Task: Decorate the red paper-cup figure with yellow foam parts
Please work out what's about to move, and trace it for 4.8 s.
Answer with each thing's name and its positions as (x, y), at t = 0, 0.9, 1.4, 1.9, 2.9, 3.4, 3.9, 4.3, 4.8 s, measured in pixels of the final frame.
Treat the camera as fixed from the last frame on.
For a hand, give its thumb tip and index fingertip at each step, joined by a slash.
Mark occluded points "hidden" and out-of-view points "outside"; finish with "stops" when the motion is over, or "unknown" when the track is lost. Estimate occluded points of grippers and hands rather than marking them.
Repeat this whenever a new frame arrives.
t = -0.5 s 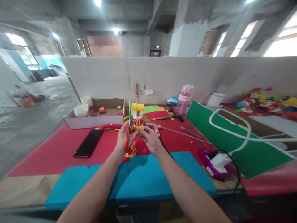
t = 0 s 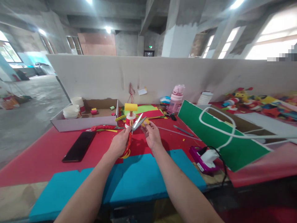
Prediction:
scissors with red and yellow handles: (131, 131) (133, 132) (133, 132) (132, 132) (130, 132) (128, 133) (120, 128) (121, 128) (118, 127)
yellow foam disc: (146, 123) (146, 123) (147, 123) (146, 123) (146, 123) (145, 124) (133, 133) (130, 133) (131, 129)
left hand: (128, 137)/(132, 128) (129, 138)/(133, 128) (129, 138)/(133, 129) (129, 138)/(132, 129) (127, 138)/(131, 134) (125, 139)/(131, 132) (130, 132)/(128, 123) (131, 134)/(129, 124) (130, 130)/(125, 122)
right hand: (144, 122)/(145, 122) (143, 123)/(145, 124) (143, 124)/(145, 123) (143, 123)/(145, 123) (142, 124)/(143, 124) (141, 125)/(142, 125) (132, 134)/(133, 129) (132, 131)/(132, 129) (132, 129)/(132, 128)

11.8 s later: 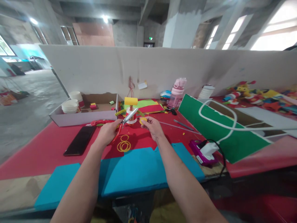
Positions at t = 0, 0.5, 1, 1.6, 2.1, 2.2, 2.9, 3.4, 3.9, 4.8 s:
scissors with red and yellow handles: (123, 122) (120, 133) (108, 140) (95, 129) stops
yellow foam disc: (143, 120) (146, 120) (142, 122) (134, 127) (134, 131) (135, 135) stops
curly yellow foam trimmings: (124, 146) (124, 146) (124, 146) (126, 138) (147, 204) (152, 213) hidden hidden hidden hidden
gray marker pen: (183, 125) (183, 125) (183, 125) (183, 125) (183, 125) (183, 125) (183, 125) (183, 125) (176, 120) (170, 111)
left hand: (120, 128)/(123, 123) (113, 137)/(120, 132) (108, 143)/(108, 140) (121, 141)/(125, 140) (139, 176)/(142, 175) (130, 133)/(131, 136) (125, 139)/(135, 138) (125, 136)/(132, 135) (126, 134)/(132, 134) (125, 130)/(131, 128)
right hand: (140, 121)/(142, 120) (146, 118)/(148, 118) (142, 121)/(142, 121) (135, 128)/(136, 126) (135, 131)/(136, 130) (136, 135)/(136, 132) (144, 143)/(135, 139) (159, 124)/(155, 122) (177, 121)/(177, 119) (171, 116)/(171, 114)

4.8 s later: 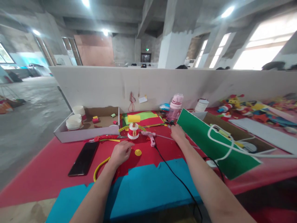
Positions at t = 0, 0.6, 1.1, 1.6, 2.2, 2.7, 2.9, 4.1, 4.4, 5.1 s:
gray marker pen: (170, 126) (138, 145) (138, 148) (138, 148) (129, 147) (137, 142) (149, 136) (147, 145) (149, 145) (143, 146)
small gray marker cap: hidden (144, 144) (144, 146) (157, 146) (170, 146) (170, 151) stops
left hand: (129, 147)/(135, 145) (137, 148)/(136, 152) (138, 151)/(138, 152) (140, 150)/(140, 152) (131, 143)/(133, 140) (133, 144)/(136, 141) (133, 148)/(136, 147) (127, 157)/(135, 154) (128, 156)/(135, 152) (128, 155)/(134, 151)
right hand: (172, 131)/(171, 129) (140, 141)/(137, 142) (138, 145)/(140, 147) unknown

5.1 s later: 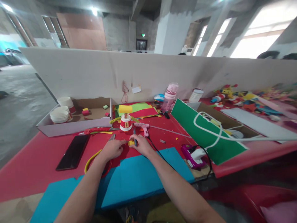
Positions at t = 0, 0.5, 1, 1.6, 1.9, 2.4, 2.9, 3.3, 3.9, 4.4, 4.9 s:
gray marker pen: (135, 138) (145, 135) (138, 138) stops
right hand: (130, 147)/(130, 140) (139, 132)/(136, 132) (134, 136)/(136, 140) stops

